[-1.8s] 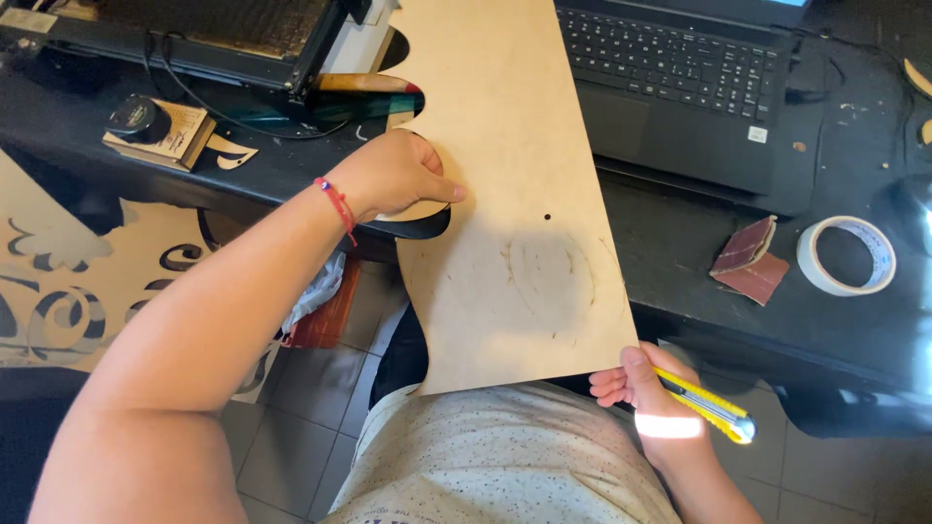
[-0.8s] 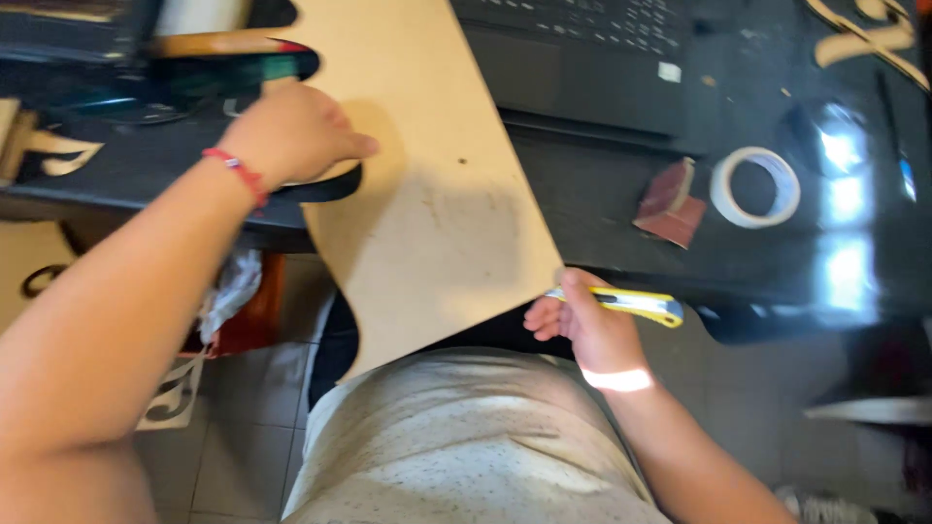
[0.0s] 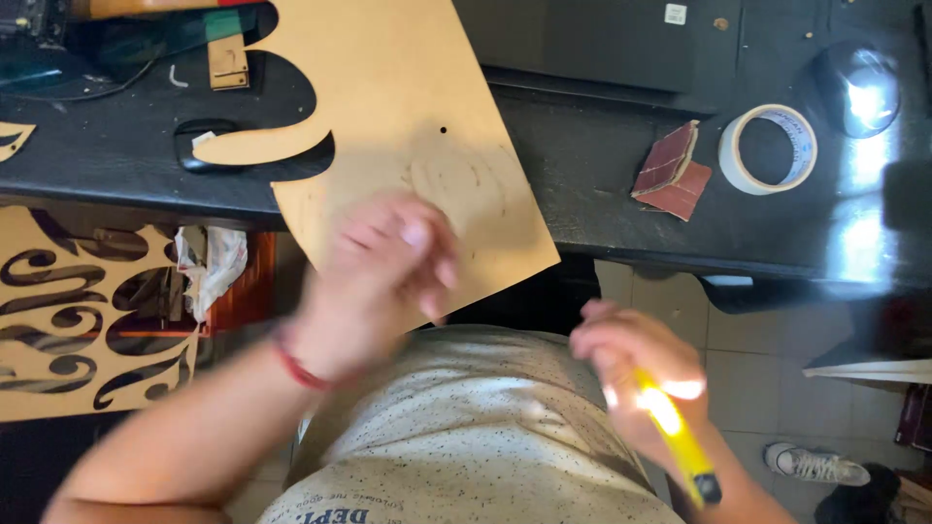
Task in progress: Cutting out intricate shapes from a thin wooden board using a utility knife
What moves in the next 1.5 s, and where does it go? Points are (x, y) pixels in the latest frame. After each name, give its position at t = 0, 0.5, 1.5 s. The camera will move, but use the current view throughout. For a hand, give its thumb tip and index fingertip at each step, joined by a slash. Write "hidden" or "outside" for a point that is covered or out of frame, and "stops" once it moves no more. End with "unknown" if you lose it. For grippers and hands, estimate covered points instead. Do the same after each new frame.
yellow utility knife: (673, 434) (534, 371) outside
left hand: (426, 231)/(440, 242) (476, 230)/(563, 237) (341, 315)/(421, 307)
right hand: (606, 347)/(580, 349) (547, 345)/(542, 342) outside

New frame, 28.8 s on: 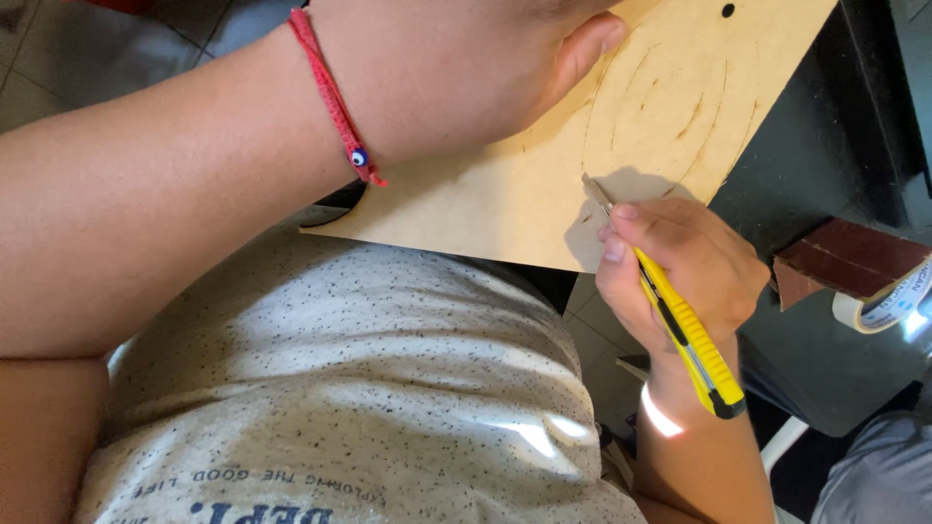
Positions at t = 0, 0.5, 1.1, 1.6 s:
thin wooden board with curvy cut edge: hidden hidden (630, 99) (593, 57)
yellow utility knife: (677, 320) (777, 295) (762, 281) (796, 275)
right hand: (624, 225)/(622, 216) (705, 240)/(699, 219) (698, 223)/(675, 207) (806, 228)/(784, 188)

